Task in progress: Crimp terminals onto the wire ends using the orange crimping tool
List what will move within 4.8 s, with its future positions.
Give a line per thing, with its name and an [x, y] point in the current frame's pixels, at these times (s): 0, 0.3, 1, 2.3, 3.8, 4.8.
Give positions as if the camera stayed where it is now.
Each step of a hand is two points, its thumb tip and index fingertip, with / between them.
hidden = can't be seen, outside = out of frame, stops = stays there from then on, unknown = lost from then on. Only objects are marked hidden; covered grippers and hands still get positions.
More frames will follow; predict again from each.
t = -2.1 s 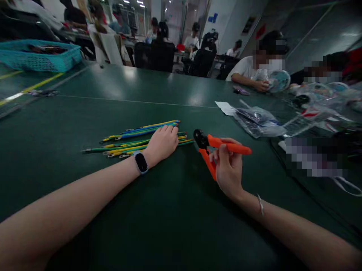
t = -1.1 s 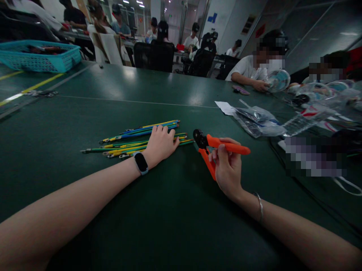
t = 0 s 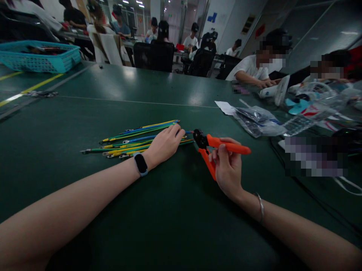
left hand: [178, 137]/[182, 135] [179, 140]/[184, 139] [180, 140]/[184, 140] [183, 143]/[186, 142] stops
right hand: [221, 145]/[220, 141] [221, 145]/[220, 141] [220, 145]/[219, 141] [220, 146]/[218, 142] [245, 150]/[224, 146] [240, 148]/[224, 144]

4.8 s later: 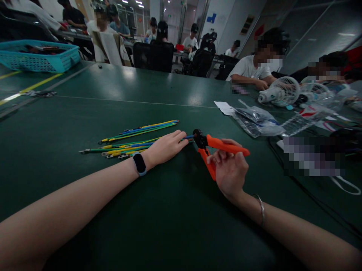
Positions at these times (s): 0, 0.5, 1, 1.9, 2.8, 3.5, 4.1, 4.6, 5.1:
blue wire: [159, 139] [160, 139] [158, 140] [150, 134] [149, 138] stops
yellow wire: hidden hidden hidden hidden [145, 134] [149, 134] [155, 137] stops
left hand: [182, 144]/[185, 144] [182, 144]/[185, 144] [182, 144]/[185, 144] [171, 133]/[173, 130] [174, 134]/[169, 134] [175, 134]/[176, 134] [179, 141]/[183, 140] [180, 141]/[184, 141] [181, 142]/[185, 143]
right hand: [238, 148]/[223, 144] [231, 148]/[220, 139] [232, 150]/[221, 139] [232, 150]/[221, 140] [232, 150]/[220, 139] [233, 149]/[220, 139] [231, 150]/[219, 139] [232, 149]/[220, 140] [229, 151]/[219, 140]

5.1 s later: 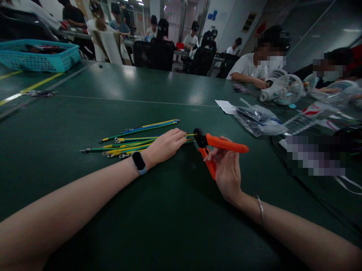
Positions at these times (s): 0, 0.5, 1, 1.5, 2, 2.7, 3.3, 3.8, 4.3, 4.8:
yellow wire: [155, 137] [155, 138] [156, 139] [156, 139] [156, 139] [156, 139] [157, 139] [156, 139] [155, 137] [148, 135]
left hand: [182, 141]/[185, 143] [182, 141]/[185, 142] [182, 142]/[185, 143] [181, 142]/[185, 142] [183, 142]/[186, 143] [183, 142]/[185, 143] [182, 142]/[186, 143] [183, 142]/[185, 143] [181, 141]/[184, 142] [175, 135]/[178, 135]
right hand: [230, 150]/[220, 139] [255, 149]/[222, 141] [244, 148]/[222, 142] [240, 158]/[226, 155] [245, 144]/[221, 143] [241, 150]/[218, 140] [258, 145]/[226, 140] [251, 150]/[222, 142] [254, 146]/[218, 136] [256, 147]/[217, 136]

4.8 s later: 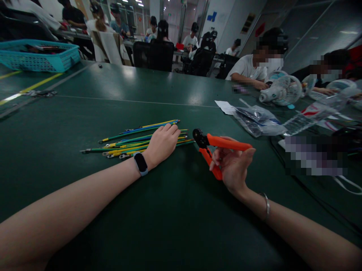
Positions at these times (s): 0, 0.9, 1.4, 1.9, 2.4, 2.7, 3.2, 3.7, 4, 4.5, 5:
green wire with yellow sleeves: [139, 131] [139, 131] [140, 133] [145, 134] [151, 136] [153, 137] stops
left hand: [176, 136]/[178, 135] [174, 133]/[171, 133] [176, 134]/[169, 133] [175, 134]/[175, 132] [179, 139]/[182, 137] [179, 139]/[184, 136] [182, 141]/[186, 140] stops

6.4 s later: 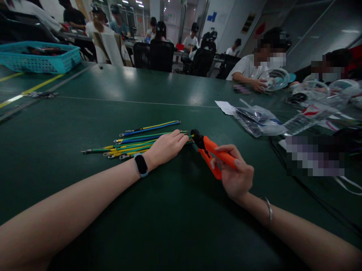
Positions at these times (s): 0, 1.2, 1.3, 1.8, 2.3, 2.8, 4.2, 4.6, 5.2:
left hand: [182, 142]/[185, 142] [182, 142]/[185, 142] [182, 142]/[185, 142] [181, 140]/[183, 140] [171, 134]/[176, 133] [175, 135]/[179, 136] [174, 133]/[169, 131] [175, 134]/[170, 133] [171, 134]/[174, 133]
right hand: [235, 157]/[218, 152] [238, 156]/[216, 143] [234, 157]/[215, 143] [238, 152]/[214, 141] [240, 153]/[216, 142] [240, 152]/[216, 142] [237, 152]/[216, 143] [241, 152]/[217, 142] [251, 150]/[218, 141]

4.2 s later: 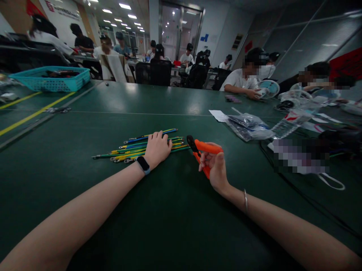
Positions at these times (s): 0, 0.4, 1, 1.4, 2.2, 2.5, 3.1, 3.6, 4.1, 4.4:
blue wire: [150, 138] [152, 138] [156, 138] [156, 140] [156, 145] stops
left hand: [172, 139]/[167, 138] [172, 140]/[168, 139] [169, 140]/[171, 139] [172, 141]/[172, 143] [174, 144]/[175, 144] stops
right hand: [220, 151]/[206, 146] [223, 151]/[206, 145] [230, 150]/[207, 144] [230, 148]/[207, 144] [231, 148]/[206, 144] [230, 148]/[206, 144] [228, 148]/[208, 143] [228, 144]/[207, 144] [220, 153]/[207, 150] [220, 149]/[207, 147]

